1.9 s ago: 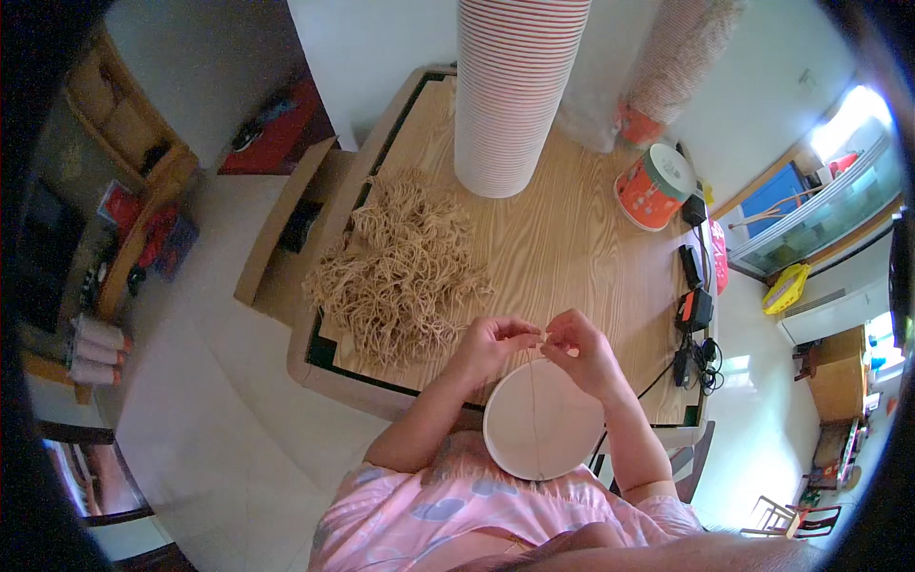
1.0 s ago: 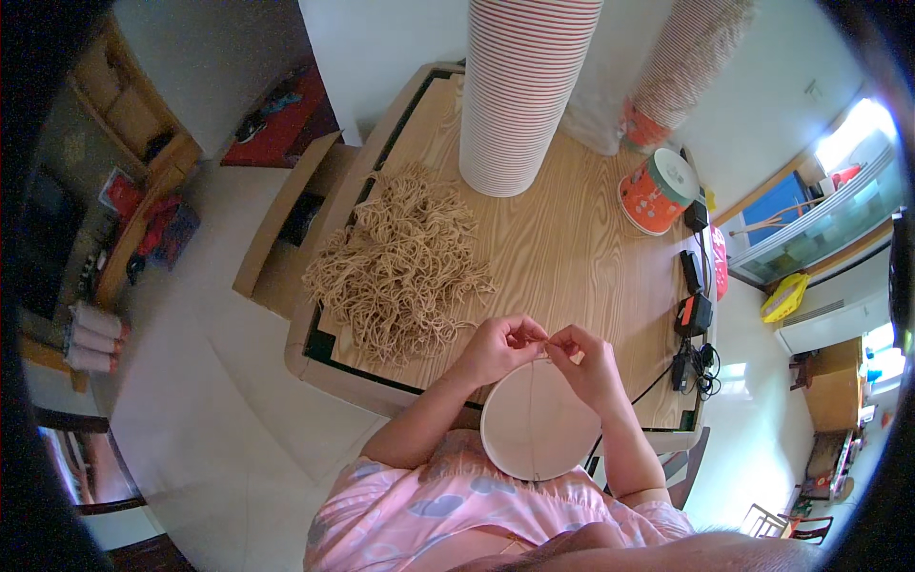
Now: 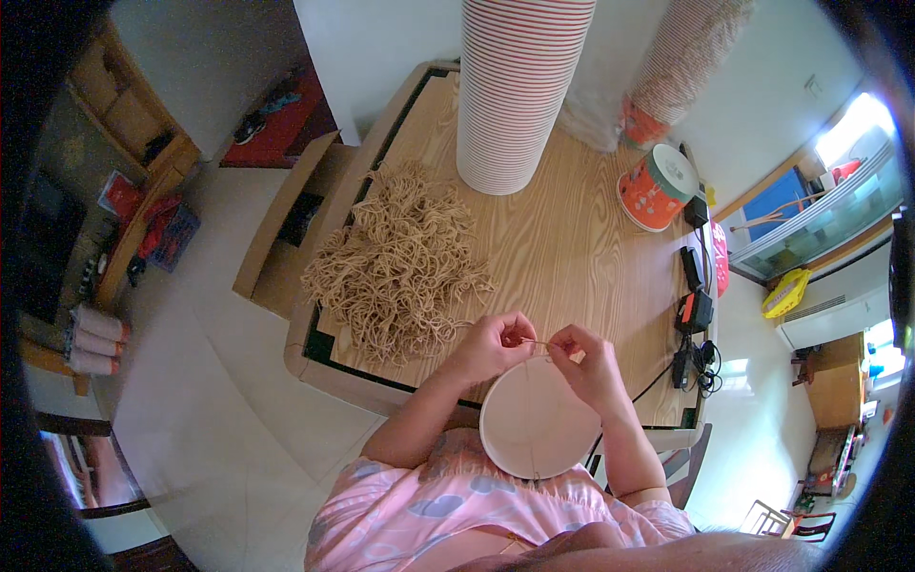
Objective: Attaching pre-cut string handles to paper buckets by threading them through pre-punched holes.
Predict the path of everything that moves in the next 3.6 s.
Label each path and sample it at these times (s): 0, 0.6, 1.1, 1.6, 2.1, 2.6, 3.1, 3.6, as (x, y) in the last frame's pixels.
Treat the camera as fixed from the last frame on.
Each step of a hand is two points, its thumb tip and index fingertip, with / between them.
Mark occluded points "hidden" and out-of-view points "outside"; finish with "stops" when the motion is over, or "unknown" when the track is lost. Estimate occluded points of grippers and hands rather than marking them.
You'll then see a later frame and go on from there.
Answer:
tan string handle: (526, 393) (530, 390) (530, 389) (534, 387) (533, 387) (529, 395) (534, 393) (536, 376)
left hand: (536, 348)/(532, 344) (534, 336)/(534, 330) (533, 328)/(534, 320) (534, 328)/(536, 323) (536, 323)/(537, 321) (537, 331)/(539, 335) (535, 328)/(540, 330) (530, 324)/(525, 303)
right hand: (552, 350)/(557, 347) (544, 340)/(547, 335) (543, 339)/(544, 336) (546, 333)/(548, 331) (546, 329)/(544, 327) (554, 338)/(552, 341) (550, 336)/(548, 337) (542, 318)/(537, 327)

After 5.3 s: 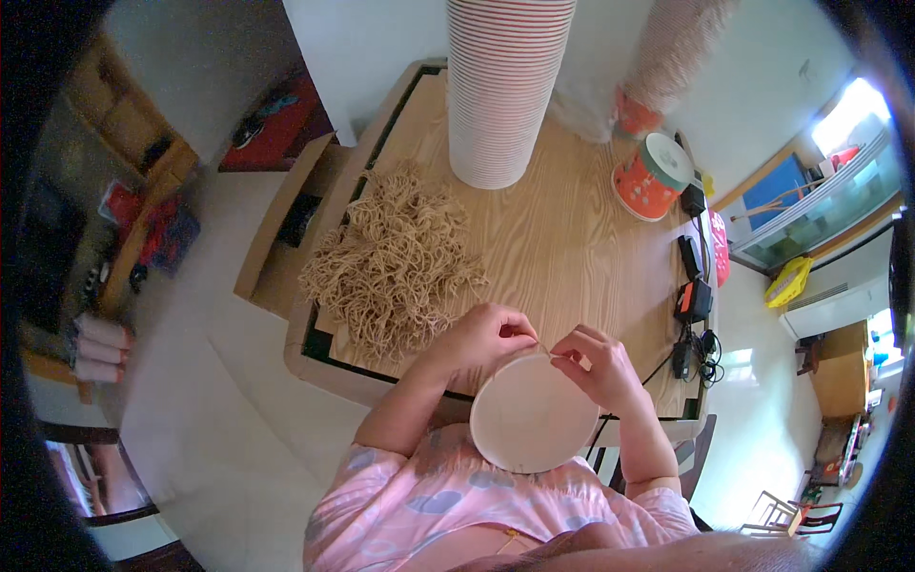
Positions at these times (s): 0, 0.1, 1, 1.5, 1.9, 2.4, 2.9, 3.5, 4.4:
orange Halloween paper bucket: (535, 412) (531, 415) (539, 420) (537, 418) (550, 397) stops
tan string handle: (540, 346) (537, 336) (535, 379) (528, 360) (532, 348) (505, 426) (513, 436) (527, 424) (505, 438)
left hand: (531, 340)/(533, 331) (532, 334)/(530, 327) (536, 333)/(534, 330) (530, 340)/(522, 337) (529, 356)/(532, 329) (545, 382)/(548, 368) (534, 405)/(536, 396) (542, 398)/(544, 387) (547, 393)/(546, 385)
right hand: (558, 362)/(562, 355) (553, 365)/(558, 358) (548, 332)/(546, 343) (552, 353)/(551, 357) (568, 362)/(569, 359) (559, 383)/(561, 373) (570, 406)/(572, 401) (575, 422)/(579, 405) (569, 413)/(571, 398)

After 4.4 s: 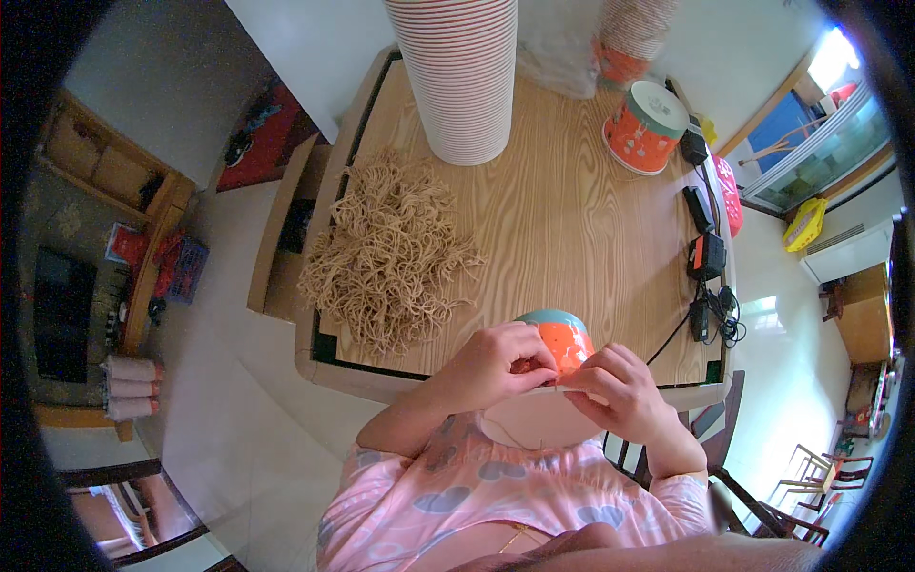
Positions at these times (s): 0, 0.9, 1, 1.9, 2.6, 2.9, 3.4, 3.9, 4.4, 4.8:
orange Halloween paper bucket: (549, 380) (554, 383) (556, 373) (545, 348) (547, 294) (557, 304) (610, 240) (686, 111) (683, 99) (674, 109)
tan string handle: (506, 428) (553, 341) hidden hidden hidden hidden hidden hidden hidden hidden
left hand: (548, 377)/(545, 368) (525, 329)/(526, 324) (506, 308)/(507, 303) (518, 293)/(521, 277) (570, 351)/(579, 336) (575, 360)/(592, 343) (546, 300)/(541, 271) (629, 232)/(630, 204) (649, 203)/(643, 177) (648, 199)/(646, 182)
right hand: (573, 396)/(572, 381) (594, 362)/(593, 346) (607, 346)/(605, 326) (569, 281)/(562, 280) (596, 284)/(577, 242) (612, 294)/(576, 234) (683, 235)/(679, 219) (746, 133)/(742, 118) (731, 112)/(725, 98) (719, 119)/(714, 107)

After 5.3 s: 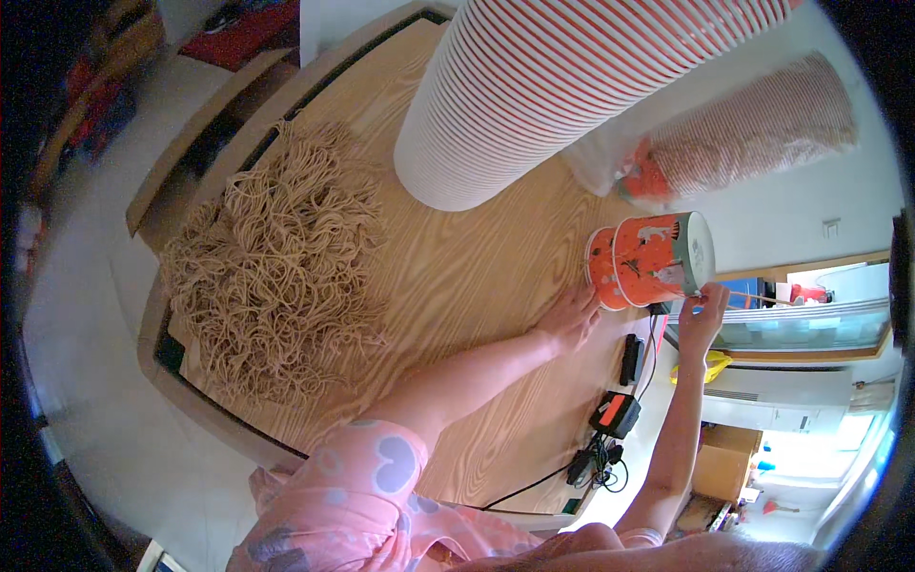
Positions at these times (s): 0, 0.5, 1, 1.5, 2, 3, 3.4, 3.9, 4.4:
orange Halloween paper bucket: (662, 259) (643, 259) (644, 261) (640, 261) (633, 259) (646, 270) (661, 289) stops
left hand: (591, 327)/(595, 306) (593, 323)/(595, 299) (596, 323)/(597, 299) (599, 323)/(600, 297) (596, 322)/(595, 299) (575, 341)/(584, 320) (548, 365)/(559, 340) (529, 233)/(535, 214) outside
right hand: (699, 299)/(703, 290) (684, 298)/(688, 288) (677, 298)/(685, 287) (674, 289)/(676, 284) (673, 290)/(674, 284) (670, 287)/(669, 283) (596, 313)/(604, 295) (648, 258)/(650, 248) (782, 39)/(783, 35)

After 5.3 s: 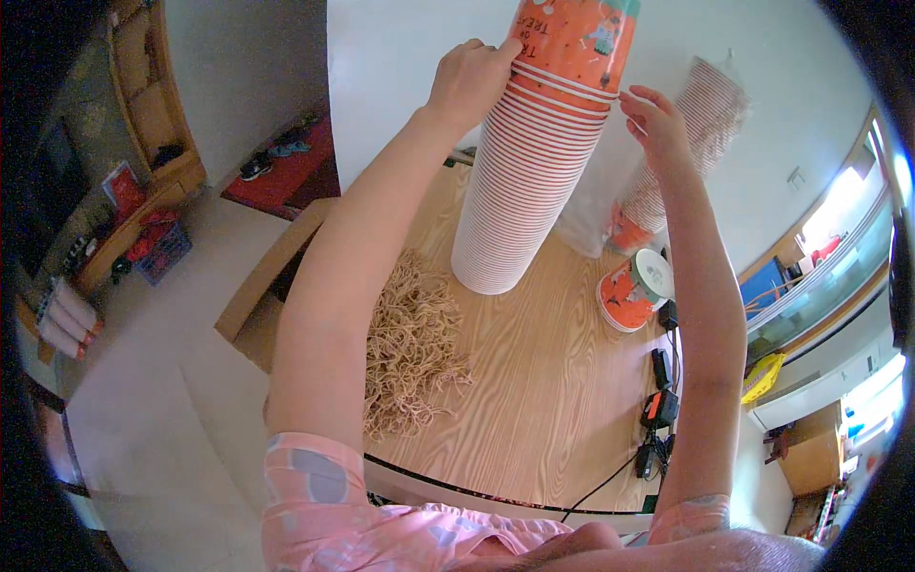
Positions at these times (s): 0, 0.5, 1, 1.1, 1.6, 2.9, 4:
orange Halloween paper bucket: (575, 39) (576, 35) (568, 35) (573, 39) (576, 27) (624, 359) (526, 435)
left hand: (502, 64)/(504, 57) (503, 65)/(506, 59) (502, 61)/(495, 59) (503, 65)/(497, 65) (515, 37)/(508, 46) (545, 344)/(559, 340) (495, 471)/(501, 456)
right hand: (628, 99)/(627, 89) (628, 92)/(629, 84) (624, 94)/(627, 89) (624, 98)/(625, 95) (622, 77)/(631, 75) (669, 412)/(722, 382) (563, 453)/(565, 454)

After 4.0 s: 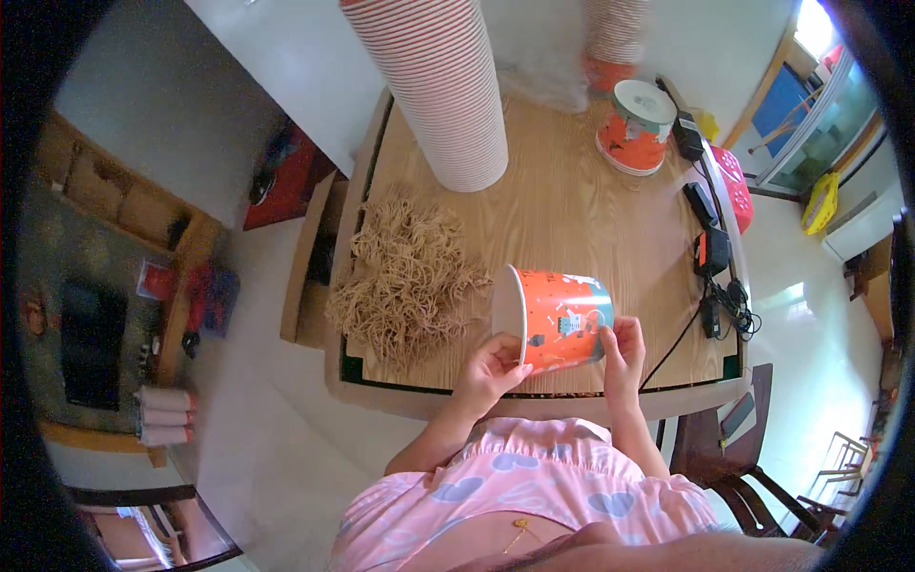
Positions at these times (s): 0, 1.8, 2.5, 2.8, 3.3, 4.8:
orange Halloween paper bucket: (555, 320) (533, 283) (556, 310) stops
tan string handle: hidden hidden hidden (468, 320) (327, 242) (521, 343)
left hand: (528, 368)/(530, 350) (540, 346)/(546, 337) (437, 316)/(432, 313) (453, 298)/(447, 297) (368, 272)/(358, 264) (472, 336)/(470, 328)
right hand: (605, 328)/(609, 330) (552, 406)/(550, 398) (555, 434)/(551, 429) (552, 432)/(545, 424) (560, 383)/(557, 371) (590, 356)/(593, 352)

